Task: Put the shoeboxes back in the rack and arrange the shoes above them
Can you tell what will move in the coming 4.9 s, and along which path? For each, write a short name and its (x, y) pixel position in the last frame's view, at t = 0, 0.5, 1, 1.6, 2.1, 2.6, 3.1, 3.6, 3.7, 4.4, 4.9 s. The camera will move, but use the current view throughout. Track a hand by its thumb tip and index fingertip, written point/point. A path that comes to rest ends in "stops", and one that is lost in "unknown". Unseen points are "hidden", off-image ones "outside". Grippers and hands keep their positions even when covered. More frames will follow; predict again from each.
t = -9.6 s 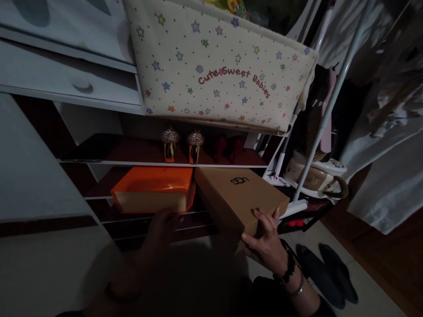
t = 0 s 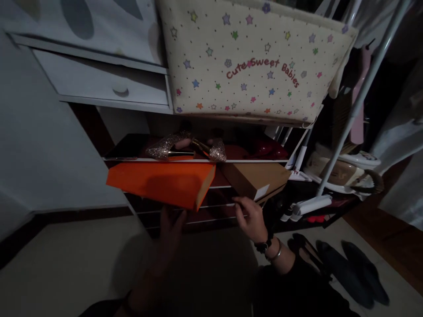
orange shoebox: (162, 183) (170, 179) stops
glittery gold high-heeled shoe: (210, 149) (210, 149) (211, 146) (227, 148) stops
right hand: (239, 204)/(233, 200) (243, 200)/(235, 197) (213, 165)/(204, 162) (226, 224)/(219, 221) (247, 227)/(242, 227) (232, 247)/(227, 251) (231, 298)/(229, 297) (257, 270)/(255, 265) (254, 269)/(252, 265) (241, 266)/(242, 263) (242, 271)/(240, 266)

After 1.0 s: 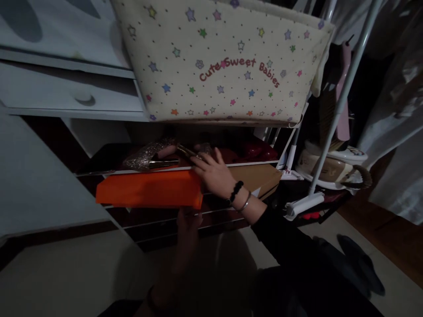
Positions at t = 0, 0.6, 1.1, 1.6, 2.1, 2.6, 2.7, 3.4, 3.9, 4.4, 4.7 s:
glittery gold high-heeled shoe: (196, 152) (214, 153) stops
left hand: (199, 211)/(188, 206) (197, 208)/(199, 206) (220, 216)/(220, 216) (222, 251)/(219, 251) (219, 300)/(219, 284) (212, 282)/(214, 275) (206, 280)/(208, 273) (197, 258)/(197, 259) stops
right hand: (198, 173)/(189, 171) (216, 234)/(209, 231) (240, 234)/(235, 235) (224, 258)/(219, 263) (226, 312)/(225, 312) (252, 278)/(251, 273) (249, 278)/(248, 273) (237, 275)/(237, 271) (237, 281)/(235, 276) (238, 278)/(237, 273) (239, 276)/(239, 273)

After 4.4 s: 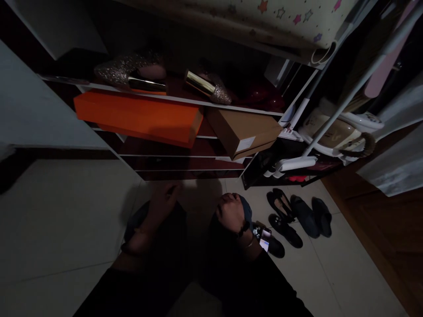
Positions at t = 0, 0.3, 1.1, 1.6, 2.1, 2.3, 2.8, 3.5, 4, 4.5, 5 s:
left hand: (180, 186)/(182, 188) (179, 187)/(180, 189) (177, 187)/(179, 189) (177, 187)/(178, 189) (172, 187)/(174, 188) (175, 187)/(177, 188) (171, 189)/(173, 189) (171, 189)/(174, 189) (174, 189)/(175, 191) (179, 145)/(184, 176) (69, 103)/(147, 185)
right hand: (217, 207)/(217, 205) (217, 206)/(218, 205) (223, 205)/(223, 203) (224, 204)/(223, 202) (236, 204)/(235, 201) (234, 203)/(233, 202) (233, 204)/(233, 202) (232, 203)/(232, 202) (227, 202)/(226, 201) (212, 151)/(213, 179) (294, 133)/(249, 191)

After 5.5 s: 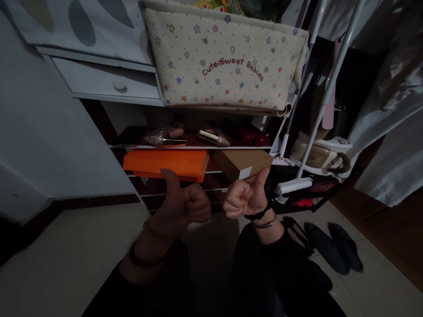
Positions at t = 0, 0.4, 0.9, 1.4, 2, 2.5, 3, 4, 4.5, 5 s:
brown UGG shoebox: (243, 164) (243, 164) (243, 164) (241, 163) (247, 187) (253, 194) (240, 169) (235, 162) stops
left hand: (161, 168)/(185, 205) (173, 172)/(186, 209) (199, 218)/(187, 229) (192, 214)/(183, 227) (213, 207)/(217, 207) (227, 219)/(221, 202) (222, 181)/(215, 174) (212, 169)/(213, 170) unknown
right hand: (266, 166)/(247, 201) (264, 170)/(248, 204) (239, 218)/(238, 208) (239, 181)/(231, 173) (256, 229)/(258, 215) (283, 216)/(278, 211) (264, 175)/(259, 176) (257, 174)/(256, 178) (246, 201)/(250, 199) (220, 204)/(224, 187)

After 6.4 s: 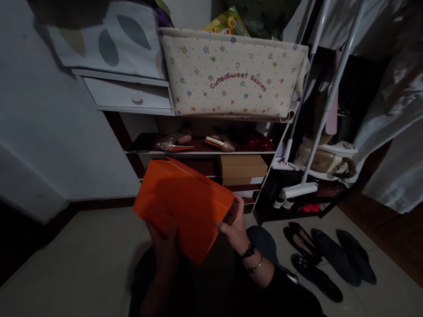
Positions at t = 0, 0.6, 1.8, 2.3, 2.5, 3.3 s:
orange shoebox: (183, 208) (194, 194) (192, 172) stops
glittery gold high-heeled shoe: (174, 143) (174, 143) (174, 143) (172, 142) (177, 141) (194, 133)
glittery gold high-heeled shoe: (219, 143) (219, 143) (219, 143) (220, 143) (219, 143) (209, 134)
left hand: (177, 216)/(150, 210) (188, 202)/(164, 188) (174, 170)/(174, 168) (170, 149)/(155, 146) unknown
right hand: (216, 222)/(232, 195) (222, 207)/(230, 203) (204, 191)/(213, 176) (233, 141)/(234, 145) (225, 144)/(230, 150) (205, 137)/(214, 123)

